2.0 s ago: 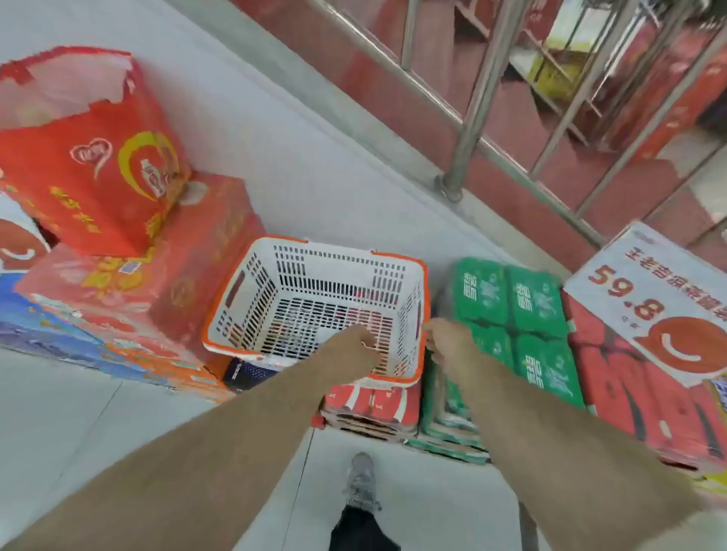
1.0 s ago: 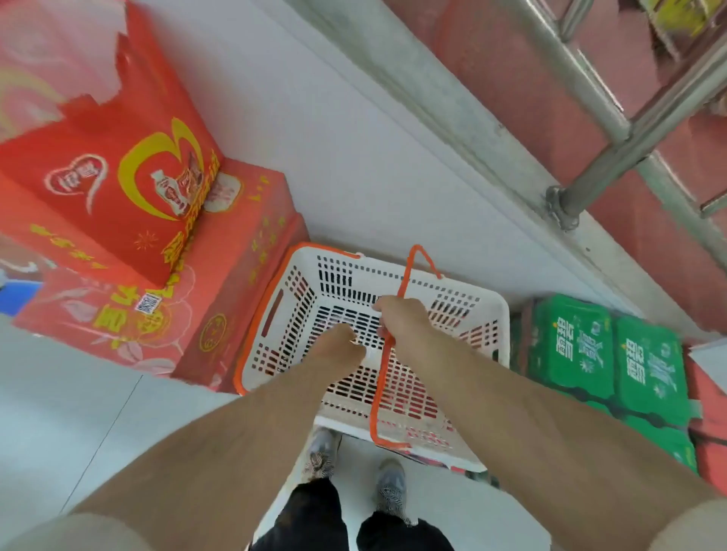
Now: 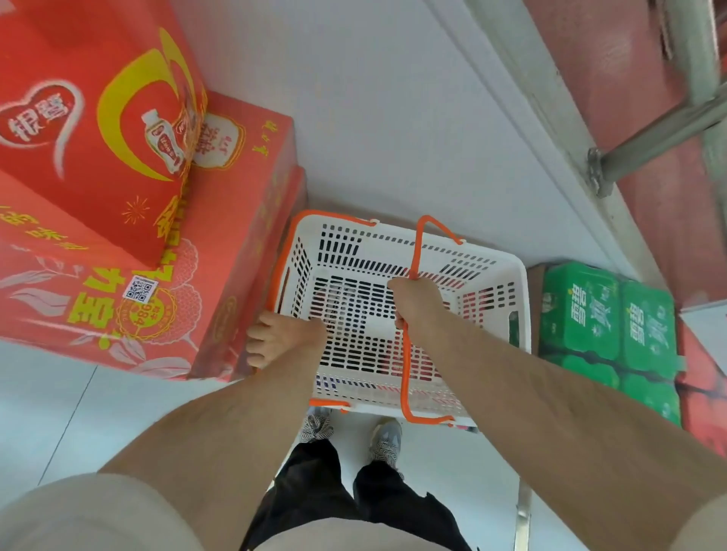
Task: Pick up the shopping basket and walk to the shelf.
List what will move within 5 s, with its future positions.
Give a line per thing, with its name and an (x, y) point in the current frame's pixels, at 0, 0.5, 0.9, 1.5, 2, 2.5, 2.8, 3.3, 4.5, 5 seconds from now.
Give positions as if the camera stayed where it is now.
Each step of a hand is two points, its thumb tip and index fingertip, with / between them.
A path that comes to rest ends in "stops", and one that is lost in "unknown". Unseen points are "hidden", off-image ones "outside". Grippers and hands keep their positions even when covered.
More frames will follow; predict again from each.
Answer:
white shopping basket with orange handles: (392, 324) (405, 345) (440, 413) outside outside outside outside outside outside outside
left hand: (310, 326)/(262, 318) (390, 292)/(387, 295) (437, 355)/(432, 368) outside outside outside outside unknown
right hand: (396, 290)/(398, 287) (429, 288)/(434, 289) (446, 347)/(443, 351) outside outside outside outside unknown

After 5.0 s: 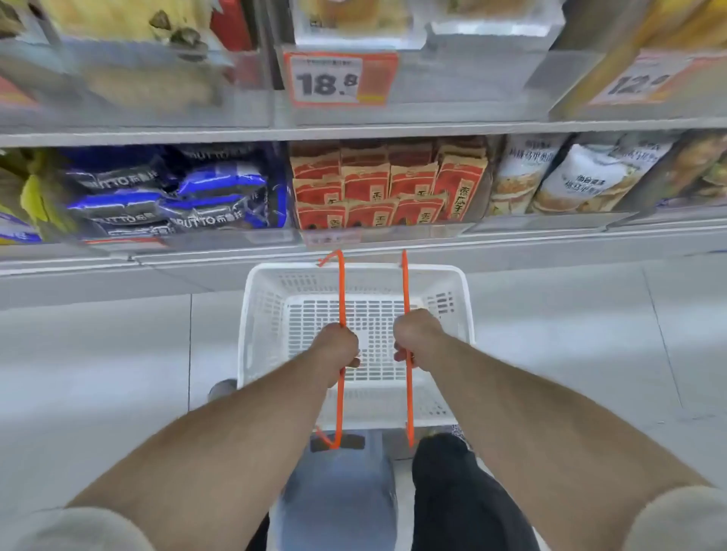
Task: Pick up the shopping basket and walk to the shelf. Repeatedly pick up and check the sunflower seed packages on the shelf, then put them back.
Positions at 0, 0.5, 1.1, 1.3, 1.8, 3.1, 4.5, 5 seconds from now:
white shopping basket with orange handles: (358, 343) (380, 329) (384, 333) stops
clear bin of sunflower seed packets: (386, 193) (386, 193) (386, 193) (386, 193) (385, 187) (387, 197) (393, 237) (394, 242)
left hand: (343, 340)/(348, 337) (354, 337)/(364, 335) (320, 325)/(303, 305) (333, 288)/(326, 258) (341, 250)/(336, 232) (334, 238)/(336, 214) (337, 276)/(341, 274) (337, 284)/(333, 270)
right hand: (405, 330)/(398, 332) (428, 325)/(424, 323) (440, 312)/(449, 292) (422, 284)/(422, 260) (420, 238)/(443, 216) (423, 242)/(439, 218) (441, 270)/(451, 271) (434, 275)/(450, 260)

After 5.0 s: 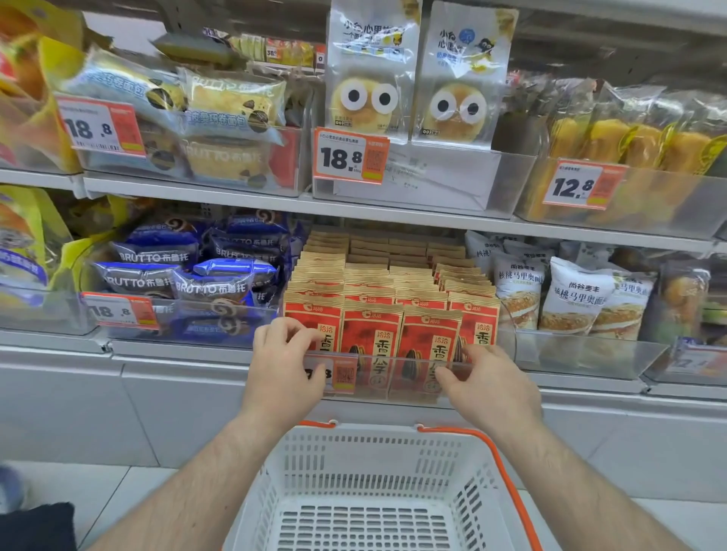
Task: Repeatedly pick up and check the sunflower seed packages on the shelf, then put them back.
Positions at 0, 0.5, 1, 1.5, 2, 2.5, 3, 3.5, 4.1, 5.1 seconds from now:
red sunflower seed packet: hidden hidden hidden hidden (318, 255) (304, 238) (281, 188) (328, 365) (366, 437) (352, 395)
left hand: (321, 367)/(319, 340) (298, 279)/(281, 256) (320, 251)/(316, 252) (322, 262)/(323, 255) (322, 266)/(323, 263) (300, 241)/(306, 227) (244, 136)/(250, 140) (306, 283)/(323, 298) (334, 360)/(360, 365) (327, 367)/(344, 366)
right hand: (439, 359)/(457, 351) (384, 270)/(391, 266) (336, 238)/(346, 246) (328, 239)/(319, 246) (325, 247)/(333, 258) (312, 266)/(317, 239) (287, 165)/(299, 137) (345, 284)/(343, 311) (389, 358)/(388, 388) (369, 396)/(368, 423)

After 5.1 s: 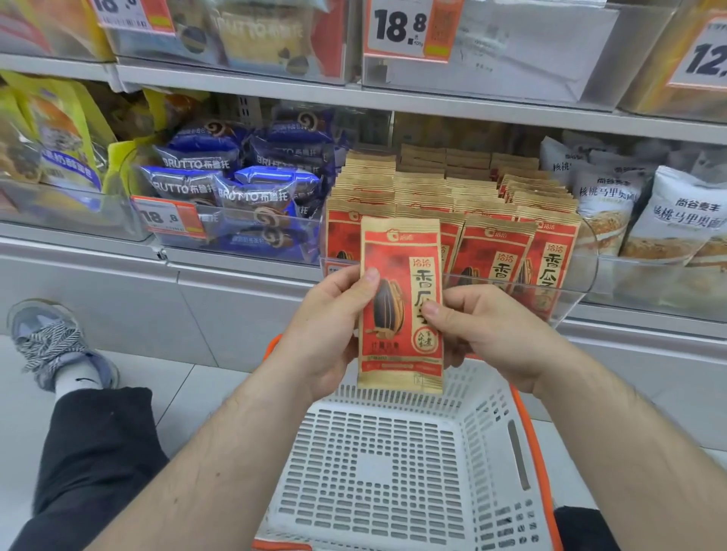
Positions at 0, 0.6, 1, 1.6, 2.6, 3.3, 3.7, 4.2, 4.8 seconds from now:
red sunflower seed packet: (401, 304) (400, 297) (386, 334) (406, 360) (384, 344) (385, 345) (387, 357) (398, 370) (385, 354)
left hand: (375, 273)/(393, 275) (372, 284)/(394, 281) (410, 323)/(396, 300) (415, 330)/(401, 300) (370, 301)/(376, 306) (342, 295)/(386, 307) (355, 298)/(381, 303) (366, 308)/(394, 312) (347, 293)/(376, 298)
right hand: (419, 307)/(417, 335) (434, 381)/(401, 308) (394, 413)/(389, 339) (415, 308)/(416, 333) (410, 402)/(410, 409) (393, 334)/(386, 348) (393, 333)/(399, 343) (423, 299)/(409, 328) (402, 337)/(400, 359)

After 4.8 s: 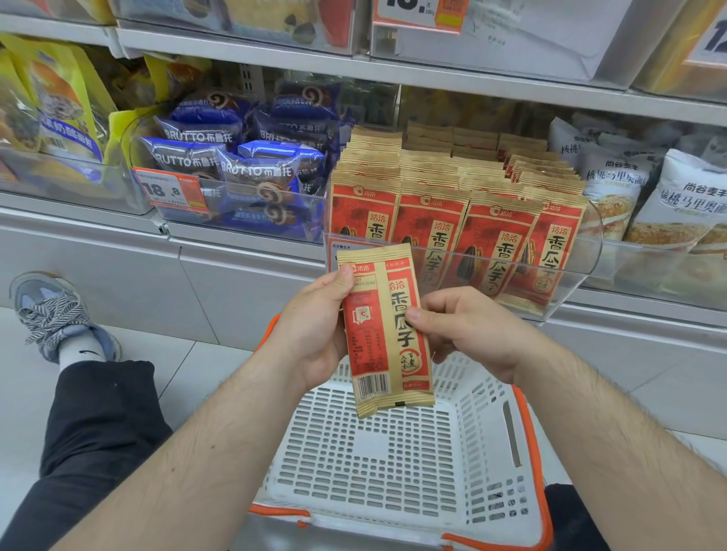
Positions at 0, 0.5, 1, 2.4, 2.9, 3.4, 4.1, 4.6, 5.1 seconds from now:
red sunflower seed packet: (386, 329) (379, 307) (381, 338) (381, 340) (372, 323) (379, 339) (383, 319) (376, 240) (456, 105)
left hand: (350, 268)/(379, 274) (357, 305)/(372, 296) (404, 330)/(391, 315) (378, 298)/(363, 287) (355, 281)/(345, 283) (364, 295)/(379, 284) (365, 311)/(375, 286) (369, 178)/(385, 205) (383, 126)/(367, 118)
right hand: (404, 312)/(401, 335) (409, 363)/(393, 319) (386, 356)/(388, 335) (390, 334)/(411, 345) (406, 379)/(405, 387) (404, 352)/(396, 324) (400, 303)/(398, 296) (400, 216)/(397, 225) (466, 119)/(460, 115)

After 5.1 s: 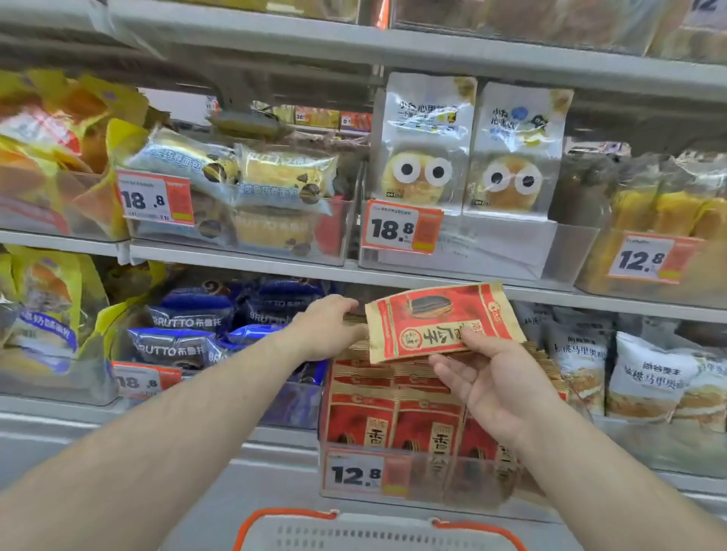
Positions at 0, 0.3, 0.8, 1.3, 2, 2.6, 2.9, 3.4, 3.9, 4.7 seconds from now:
red sunflower seed packet: (443, 322) (448, 296) (381, 307) (365, 301) (363, 315) (358, 307) (360, 306) hidden hidden hidden
red sunflower seed packet: hidden hidden hidden hidden hidden hidden (382, 335) (362, 320) (377, 308) (406, 279)
left hand: (374, 325)/(355, 307) (379, 332)/(360, 317) (367, 347)/(361, 346) (369, 348)/(366, 339) (372, 349)/(368, 342) (373, 350)/(368, 344) (373, 351)/(364, 337) (373, 350)/(363, 336) (365, 350)/(357, 331) (347, 297)/(346, 273)
right hand: (453, 333)/(447, 327) (453, 310)/(448, 304) (393, 310)/(382, 298) (380, 303)/(379, 314) (380, 300)/(382, 302) (367, 315)/(377, 335) (374, 323)/(370, 322) (382, 321)/(372, 322) (412, 285)/(398, 285) (465, 242)/(452, 234)

